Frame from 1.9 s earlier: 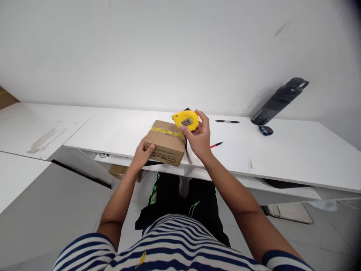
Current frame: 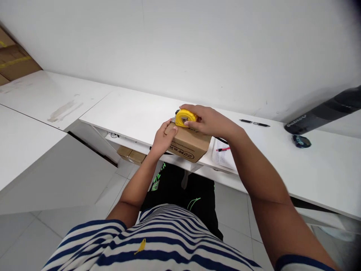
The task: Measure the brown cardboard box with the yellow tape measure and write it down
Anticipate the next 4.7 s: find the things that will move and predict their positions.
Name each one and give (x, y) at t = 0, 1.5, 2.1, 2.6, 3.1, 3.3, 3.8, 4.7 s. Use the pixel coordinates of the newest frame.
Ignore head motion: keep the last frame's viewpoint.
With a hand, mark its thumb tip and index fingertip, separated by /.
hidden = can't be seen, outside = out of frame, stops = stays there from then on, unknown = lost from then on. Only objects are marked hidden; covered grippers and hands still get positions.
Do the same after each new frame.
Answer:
brown cardboard box: (190, 142) (189, 135) (190, 132) stops
yellow tape measure: (185, 118) (220, 142) (215, 144) (209, 145) stops
red pen: (223, 149) (223, 149) (263, 137) (250, 155) (247, 155) (249, 155) stops
right hand: (186, 123)/(178, 111) (239, 153)/(245, 130) (249, 140)/(241, 142) (232, 144)/(235, 157) (230, 147)/(233, 157) (231, 146)/(235, 157) (231, 146)/(236, 158) (234, 146)/(240, 158)

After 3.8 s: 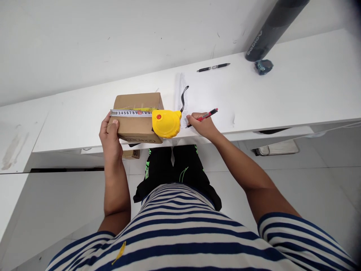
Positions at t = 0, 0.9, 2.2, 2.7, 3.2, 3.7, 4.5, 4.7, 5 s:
brown cardboard box: (138, 120) (138, 120) (138, 120) (138, 126) stops
yellow tape measure: (166, 123) (167, 124) (167, 124) (158, 137) (146, 138) (143, 138) (139, 127) (136, 122) (138, 118)
red pen: (203, 117) (204, 117) (204, 117) (195, 134) (187, 125) (182, 126) (180, 126) (177, 124) (177, 123)
left hand: (116, 121)/(112, 112) (116, 121)/(112, 112) (117, 122)/(112, 113) (112, 126)/(109, 117) stops
right hand: (185, 116)/(195, 125) (188, 114)/(198, 124) (189, 115)/(194, 125) (176, 131)/(176, 118) (162, 128)/(166, 115) (162, 127)/(164, 108) (155, 128)/(163, 110) (153, 125)/(160, 108) (153, 124)/(162, 107)

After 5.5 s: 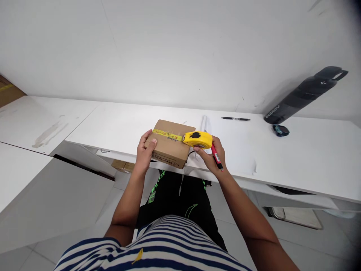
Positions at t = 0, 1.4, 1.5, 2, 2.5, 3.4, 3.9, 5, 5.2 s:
brown cardboard box: (171, 144) (149, 129) (149, 129) (154, 131) (152, 123) stops
yellow tape measure: (199, 140) (179, 135) (179, 135) (179, 136) stops
red pen: (216, 156) (185, 146) (186, 145) (185, 142) (226, 149) (219, 133) stops
stack of white paper: (234, 147) (234, 147) (234, 147) (234, 147) (224, 145) (211, 165) stops
left hand: (156, 139)/(151, 131) (146, 140)/(140, 133) (147, 139)/(140, 132) (146, 134)/(145, 127) (190, 150)/(189, 142) (202, 149)/(199, 140) unknown
right hand: (193, 147)/(202, 136) (176, 142)/(184, 139) (176, 142)/(183, 140) (176, 142)/(180, 132) (216, 147)/(221, 142) (205, 127)/(203, 136) (204, 131)/(206, 139) (206, 131)/(207, 138) (207, 131)/(208, 138)

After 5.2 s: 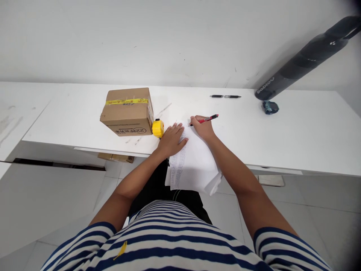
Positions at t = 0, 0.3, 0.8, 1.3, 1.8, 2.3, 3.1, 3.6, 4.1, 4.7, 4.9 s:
brown cardboard box: (128, 112) (128, 112) (128, 112) (128, 112) (128, 112) (128, 112) (128, 112) (142, 116) (166, 142) (164, 146) (164, 146)
yellow tape measure: (158, 128) (158, 128) (158, 128) (158, 128) (159, 128) (152, 132) (167, 141) (206, 150) (210, 157) (193, 159) (195, 155)
red pen: (205, 120) (206, 118) (206, 119) (204, 119) (211, 138) (208, 147) (208, 147) hidden hidden hidden hidden
stack of white paper: (195, 158) (195, 158) (195, 159) (192, 165) (210, 160) (219, 176) stops
left hand: (186, 139)/(184, 128) (187, 139)/(184, 129) (186, 139)/(184, 128) (184, 143)/(186, 138) (165, 137)/(155, 135) (154, 136)/(157, 139) (161, 152)/(157, 138) (138, 112)/(129, 103) (164, 125)/(168, 132) (175, 144)/(179, 150) (181, 147)/(177, 160)
right hand: (191, 117)/(192, 126) (192, 116)/(194, 125) (193, 117)/(194, 125) (191, 116)/(190, 125) (203, 130)/(200, 128) (178, 137)/(175, 122) (149, 158)/(167, 122) (206, 177)/(200, 119) (246, 155)/(189, 127) (211, 141)/(173, 137) (239, 127)/(176, 134)

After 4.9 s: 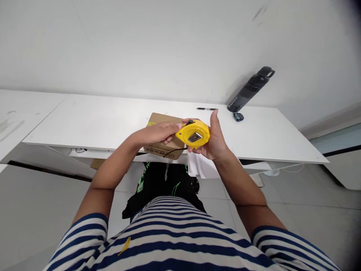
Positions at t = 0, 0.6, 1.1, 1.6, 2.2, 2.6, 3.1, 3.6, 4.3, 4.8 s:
brown cardboard box: (165, 138) (165, 138) (165, 138) (165, 138) (169, 136) (170, 136) (169, 138) (167, 128) stops
yellow tape measure: (193, 134) (202, 126) (208, 130) (205, 129) (203, 129) (203, 129) (214, 130) (200, 133) (196, 131) (193, 130)
left hand: (185, 126)/(181, 141) (177, 120)/(165, 128) (157, 124)/(149, 127) (153, 125)/(149, 127) (154, 124)/(152, 118) (154, 124)/(152, 118) (156, 130)/(151, 116) (160, 124)/(143, 117) (160, 122)/(156, 112) (160, 123)/(156, 112)
right hand: (216, 108)/(180, 122) (193, 136)/(199, 121) (202, 138)/(206, 120) (199, 138)/(201, 122) (197, 138)/(199, 122) (197, 139)/(200, 124) (204, 138)/(213, 124) (189, 138)/(200, 127) (186, 136)/(195, 125) (183, 135)/(192, 124)

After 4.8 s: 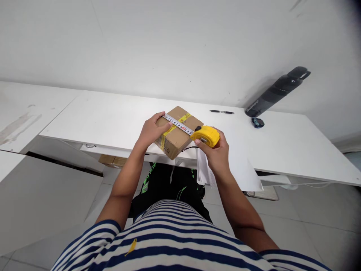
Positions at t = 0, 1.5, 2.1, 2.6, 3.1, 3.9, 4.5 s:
brown cardboard box: (178, 132) (176, 133) (167, 137) (166, 140) (166, 139) (165, 139) (162, 116)
yellow tape measure: (206, 135) (203, 140) (214, 129) (202, 128) (204, 128) (202, 128) (197, 135)
left hand: (170, 125)/(166, 113) (170, 125)/(165, 114) (144, 140)/(140, 130) (154, 139)/(149, 119) (155, 137)/(147, 120) (154, 136)/(145, 120) (155, 112)/(156, 109)
right hand: (195, 140)/(205, 128) (192, 143)/(202, 132) (207, 138)/(211, 122) (194, 139)/(197, 122) (196, 138)/(199, 122) (194, 138)/(198, 121) (191, 137)/(197, 128)

